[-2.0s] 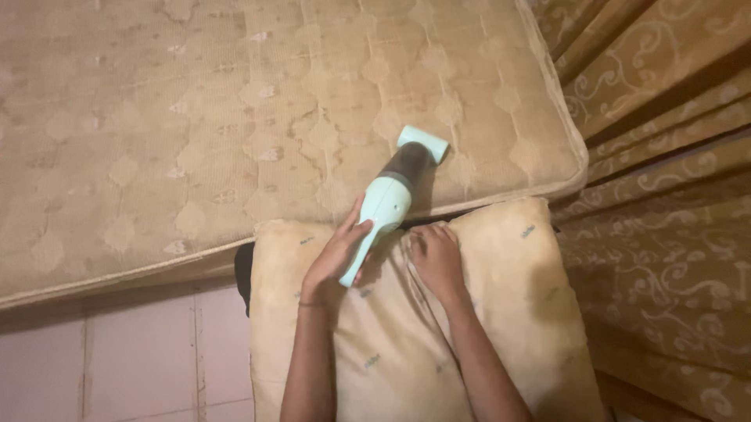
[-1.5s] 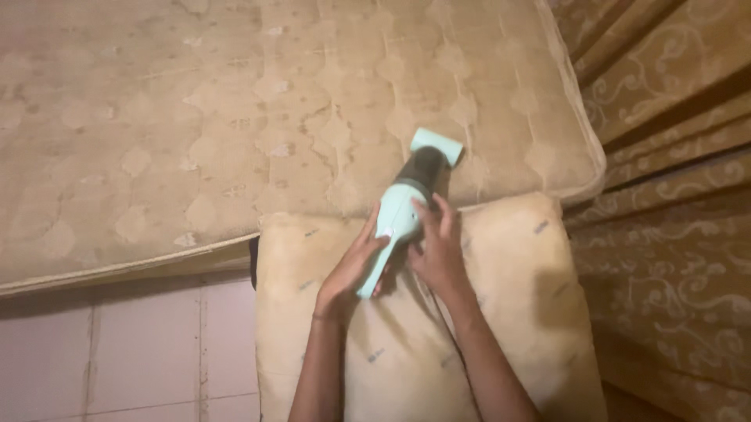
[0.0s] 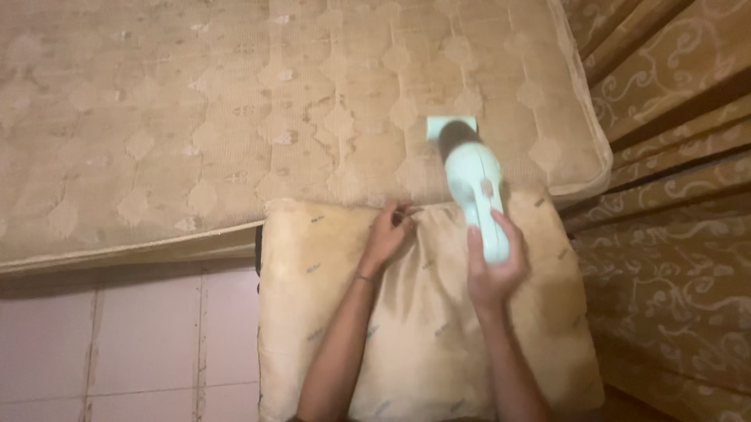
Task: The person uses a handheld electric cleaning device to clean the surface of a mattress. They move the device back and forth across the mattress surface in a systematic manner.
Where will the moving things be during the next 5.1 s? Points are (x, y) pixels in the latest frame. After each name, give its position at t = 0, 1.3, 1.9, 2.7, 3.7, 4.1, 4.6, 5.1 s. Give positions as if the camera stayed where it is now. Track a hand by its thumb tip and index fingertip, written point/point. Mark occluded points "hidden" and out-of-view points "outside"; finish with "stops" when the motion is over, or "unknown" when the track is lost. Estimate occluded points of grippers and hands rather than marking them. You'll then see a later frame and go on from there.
mint green handheld vacuum: (471, 170) (467, 119) (483, 206) (443, 191) (435, 235) (425, 188) (433, 216) (421, 161)
left hand: (412, 219)/(408, 207) (436, 249)/(436, 248) (439, 229)/(431, 228) (430, 227)/(416, 231) (407, 194)/(416, 179) (373, 178)/(387, 176) (382, 182)/(385, 181) (401, 214)/(392, 210)
right hand: (476, 229)/(498, 211) (481, 157)/(493, 138) (504, 277)/(519, 252) (455, 257)/(467, 232) (451, 281)/(436, 294) (438, 215)/(428, 238) (435, 291)/(467, 251) (426, 219)/(438, 184)

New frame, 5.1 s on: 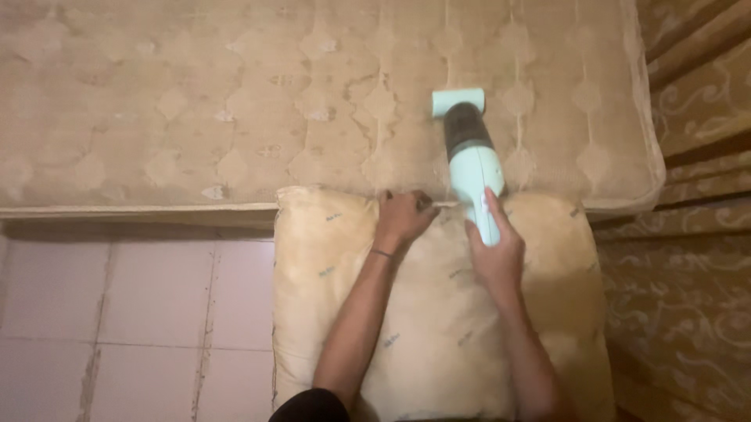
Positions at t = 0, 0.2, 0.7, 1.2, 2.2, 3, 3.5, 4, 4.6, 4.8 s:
mint green handheld vacuum: (473, 161) (472, 151) (484, 210) (483, 145) (509, 172) (490, 141) (501, 206) (488, 116) (495, 205) (479, 146)
left hand: (437, 211)/(427, 205) (433, 211)/(429, 207) (434, 209)/(431, 207) (433, 209)/(431, 206) (437, 211)/(436, 206) stops
right hand: (469, 223)/(487, 187) (467, 209)/(486, 173) (485, 277)/(503, 242) (486, 202)/(499, 166) (503, 232)/(520, 200) (485, 195)/(502, 164) (499, 265)/(518, 230) (482, 159)/(505, 119) (498, 267)/(518, 227) (481, 204)/(497, 165)

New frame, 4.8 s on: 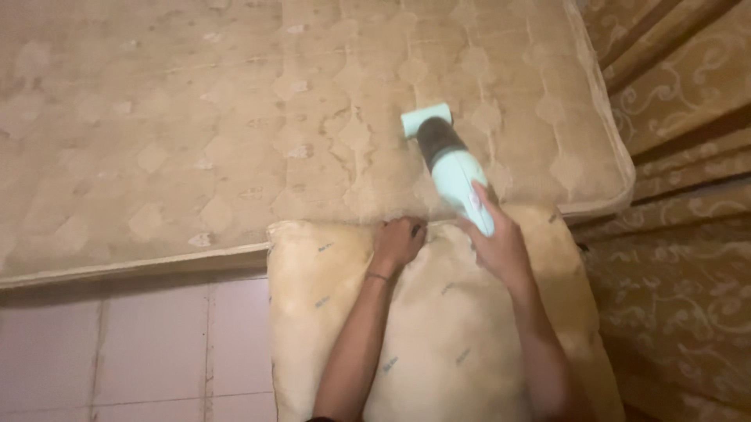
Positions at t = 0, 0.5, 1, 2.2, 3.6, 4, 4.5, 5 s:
mint green handheld vacuum: (452, 168) (430, 108) (483, 212) (428, 188) (393, 174) (456, 207) (334, 160) (403, 196)
left hand: (424, 230)/(423, 228) (421, 229)/(422, 228) (422, 230)/(423, 228) (412, 223)/(407, 220) (374, 215)/(364, 218) (336, 218)/(324, 217) (339, 219)/(320, 205) (329, 224)/(325, 230)
right hand: (461, 223)/(472, 184) (434, 143)/(448, 105) (511, 267)/(514, 224) (454, 230)/(456, 192) (424, 203)/(422, 168) (502, 242)/(493, 208) (366, 195)/(360, 161) (446, 228)/(433, 191)

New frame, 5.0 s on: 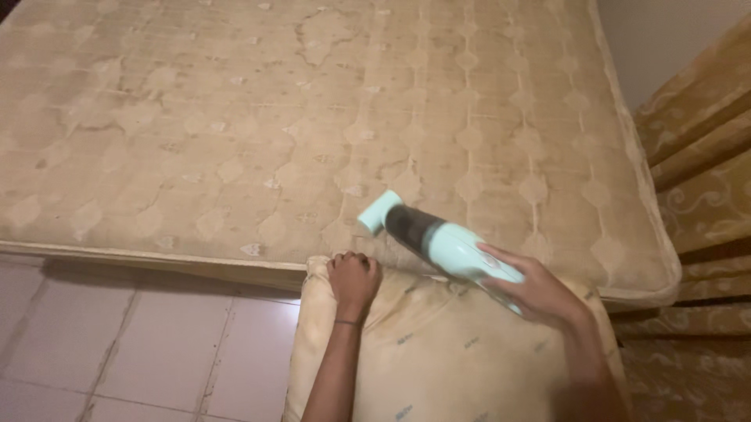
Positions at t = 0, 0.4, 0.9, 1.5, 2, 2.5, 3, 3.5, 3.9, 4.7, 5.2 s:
mint green handheld vacuum: (448, 245) (464, 262) (394, 236) (453, 286) (394, 215) (468, 279) (407, 188) (469, 268) (416, 185) (452, 234) (420, 202)
left hand: (371, 259)/(366, 264) (367, 253)/(362, 257) (365, 254)/(361, 261) (375, 253)/(371, 252) stops
right hand: (486, 283)/(477, 246) (507, 302)/(492, 259) (433, 273)/(420, 237) (485, 339)/(484, 294) (411, 251)/(419, 221) (488, 328)/(496, 291) (423, 224)/(433, 198) (491, 317)/(500, 282) (426, 217)/(437, 191) (472, 275)/(479, 245) (435, 237)/(444, 209)

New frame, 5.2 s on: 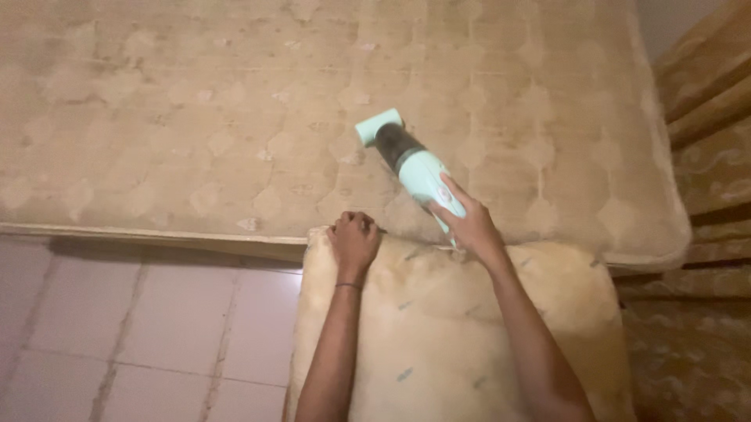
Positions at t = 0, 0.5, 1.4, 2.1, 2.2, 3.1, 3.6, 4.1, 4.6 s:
mint green handheld vacuum: (418, 171) (466, 237) (442, 210) (397, 147) (387, 137) (438, 211) (370, 126) (344, 222) (359, 124)
left hand: (374, 225)/(370, 223) (375, 224)/(371, 224) (373, 221)/(368, 219) (373, 223)/(369, 222) (372, 223)/(369, 222) (375, 219)/(369, 222) (382, 189)/(376, 177) (337, 262)/(319, 228) (361, 149)/(357, 128)
right hand: (433, 207)/(444, 177) (490, 285)/(496, 248) (462, 252)/(475, 219) (410, 177)/(425, 148) (396, 164)/(412, 133) (456, 248)/(471, 216) (377, 151)/(393, 126) (347, 303)/(352, 263) (472, 268)/(451, 268)

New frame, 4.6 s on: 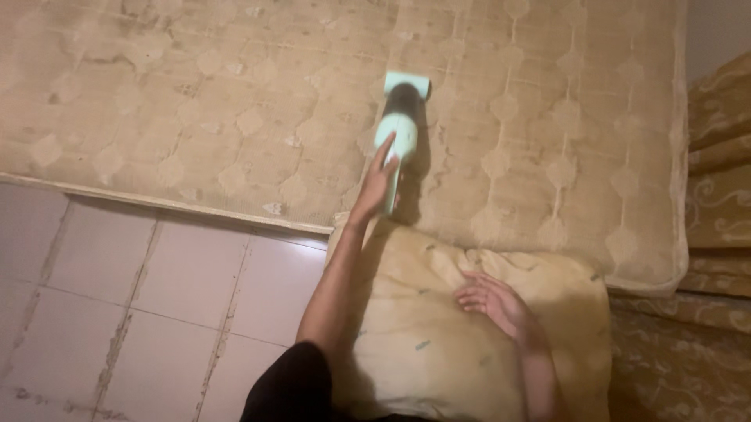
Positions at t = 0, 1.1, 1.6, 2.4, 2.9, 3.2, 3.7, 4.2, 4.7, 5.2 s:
mint green handheld vacuum: (398, 130) (393, 214) (435, 123) (396, 260) (443, 143) (447, 132) (412, 264) (441, 212) (490, 128) (435, 212)
left hand: (397, 156)/(394, 132) (372, 243)/(384, 219) (423, 141)/(430, 118) (372, 305)/(383, 265) (433, 167)/(438, 141) (437, 155)/(441, 127) (396, 306)/(398, 268) (427, 235)/(430, 207) (484, 147)/(485, 123) (413, 237)/(420, 212)
right hand: (484, 279)/(463, 274) (474, 275)/(463, 289) (474, 275)/(466, 289) (471, 278)/(464, 292) (473, 276)/(466, 288) (474, 276)/(468, 289) (473, 279)/(465, 291) (472, 278)/(465, 287) (473, 277)/(466, 286) (472, 280)/(465, 292)

